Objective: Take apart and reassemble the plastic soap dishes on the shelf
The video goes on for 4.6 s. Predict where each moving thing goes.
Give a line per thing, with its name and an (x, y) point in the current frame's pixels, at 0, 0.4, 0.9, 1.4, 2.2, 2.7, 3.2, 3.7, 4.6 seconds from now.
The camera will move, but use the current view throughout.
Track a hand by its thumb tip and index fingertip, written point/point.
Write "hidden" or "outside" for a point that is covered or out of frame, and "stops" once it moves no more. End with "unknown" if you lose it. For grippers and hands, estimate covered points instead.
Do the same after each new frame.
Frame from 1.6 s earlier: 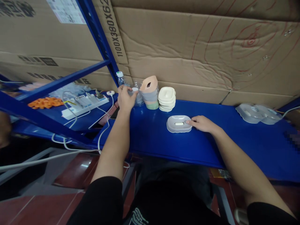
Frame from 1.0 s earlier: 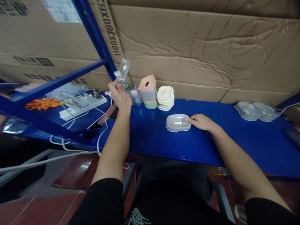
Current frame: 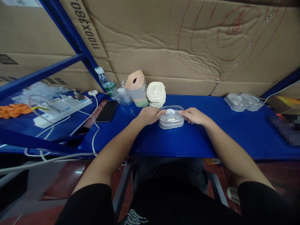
grey soap dish with cream base: (171, 122) (172, 122) (172, 121) (173, 119) (214, 101) (219, 101) (225, 102) stops
clear soap dish lid: (172, 113) (172, 116) (172, 116) (173, 114) (215, 98) (220, 97) (225, 98) stops
cream soap dish base: (156, 90) (156, 90) (156, 90) (156, 90) (156, 90) (156, 90) (156, 91) (155, 89) (177, 118)
left hand: (165, 110)/(158, 117) (166, 113)/(158, 120) (166, 114)/(159, 119) (165, 111)/(159, 118) (165, 115)/(160, 117) (166, 116)/(161, 116) (160, 106)/(158, 96) (154, 101)/(153, 97) (164, 118)/(169, 110)
right hand: (178, 111)/(186, 120) (177, 113)/(187, 122) (178, 114)/(186, 124) (177, 113)/(177, 106) (207, 102)/(211, 96) (214, 103)/(214, 97) (204, 102)/(208, 97) (185, 112)/(184, 106) (181, 116)/(181, 111)

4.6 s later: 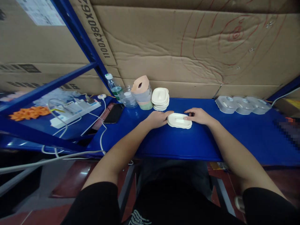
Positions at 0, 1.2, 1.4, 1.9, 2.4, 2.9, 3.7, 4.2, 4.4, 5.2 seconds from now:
cream soap dish base: (180, 121) (174, 124) stops
pink slotted soap dish tray: (140, 85) (140, 84) (140, 83) (145, 81) (176, 107) (175, 117) (175, 120) stops
clear soap dish lid: hidden hidden hidden hidden hidden hidden (127, 96) (128, 94) (127, 95) (122, 76)
left hand: (167, 120)/(172, 113) (142, 93)/(142, 92) (141, 91)/(141, 90) (136, 86)/(136, 89) (163, 100)/(164, 104) (168, 111)/(166, 117) (166, 110)/(166, 110) (129, 99)/(125, 96) (129, 97)/(126, 96) (125, 86)/(124, 86)
right hand: (184, 119)/(184, 114) (184, 118)/(182, 115) (184, 118)/(182, 115) (183, 116)/(182, 112) (186, 106)/(190, 114) (184, 116)/(190, 122) (183, 117)/(190, 124) stops

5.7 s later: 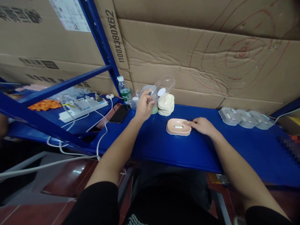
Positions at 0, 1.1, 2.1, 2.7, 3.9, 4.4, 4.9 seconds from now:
pink slotted soap dish tray: (179, 126) (179, 127) (178, 127) (178, 127) (214, 112) (216, 115) (216, 115)
clear soap dish lid: (163, 88) (179, 121) (179, 122) (179, 123) (215, 109) (217, 111) (217, 111)
left hand: (154, 101)/(152, 100) (172, 117)/(173, 115) (172, 117)/(169, 124) (172, 115)/(169, 124) (173, 122)/(170, 120) (166, 113)/(165, 104) (167, 112)/(167, 108)
right hand: (187, 122)/(193, 129) (185, 121)/(192, 131) (185, 120)/(192, 132) (183, 127)/(179, 119) (203, 116)/(208, 110) (194, 117)/(196, 112) (192, 117)/(194, 112)

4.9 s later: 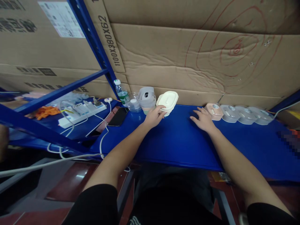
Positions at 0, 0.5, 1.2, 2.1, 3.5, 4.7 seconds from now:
cream soap dish base: (167, 101) (178, 119) (176, 120) (176, 121) (176, 121) (177, 126)
grey slotted soap dish tray: (147, 95) (147, 95) (147, 95) (146, 95) (145, 87) (176, 119)
left hand: (165, 112)/(165, 109) (173, 127)/(172, 121) (165, 114)/(164, 106) (147, 101)/(145, 99) (148, 101)/(142, 100) (168, 118)/(169, 117)
right hand: (191, 116)/(193, 111) (188, 118)/(185, 113) (187, 121)/(184, 121) (187, 122)/(184, 120) (187, 122)/(184, 120) (183, 116)/(183, 115)

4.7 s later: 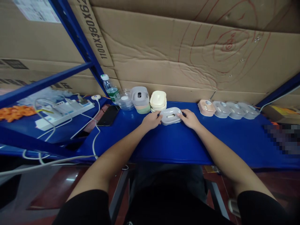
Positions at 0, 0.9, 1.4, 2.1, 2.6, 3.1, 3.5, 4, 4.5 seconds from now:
grey slotted soap dish tray: (171, 116) (172, 121) stops
clear soap dish lid: (125, 97) (125, 97) (123, 98) (124, 98) (124, 96) (124, 97) (122, 94) (116, 83) (174, 111)
left hand: (162, 115)/(163, 115) (124, 95)/(123, 93) (127, 101)/(122, 100) (128, 100)/(120, 96) (129, 100)/(120, 95) (131, 102)/(120, 97) (130, 100)/(115, 91) (120, 89)/(108, 84) (158, 103)/(163, 116)
right hand: (177, 113)/(177, 112) (179, 119)/(179, 118) (179, 119)/(178, 118) (179, 119)/(178, 118) (179, 119)/(178, 118) (179, 119)/(179, 118) (179, 119)/(179, 118) (179, 119)/(179, 117) (181, 113)/(182, 117)

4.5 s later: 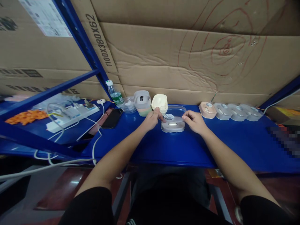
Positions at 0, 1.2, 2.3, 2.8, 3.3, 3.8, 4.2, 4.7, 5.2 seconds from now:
grey slotted soap dish tray: (173, 125) (174, 124) (174, 124) (174, 122) (193, 111) stops
clear soap dish lid: (173, 114) (174, 119) (173, 119) (174, 118) (193, 107) stops
cream soap dish base: (159, 102) (159, 102) (159, 102) (159, 102) (159, 102) (159, 102) (159, 102) (170, 104) (173, 121)
left hand: (158, 107)/(163, 119) (166, 116)/(164, 123) (168, 121)/(168, 122) (167, 120)/(166, 121) (167, 123)/(165, 118) (162, 117)/(159, 107) (158, 113)/(157, 110) (161, 116)/(160, 112) (165, 118)/(159, 122)
right hand: (181, 116)/(182, 119) (182, 115)/(188, 126) (177, 132)/(174, 114) (179, 124)/(177, 112) (193, 115)/(194, 107) (190, 115)/(192, 107) (183, 119)/(185, 110) (183, 116)/(186, 101) (179, 118)/(186, 125)

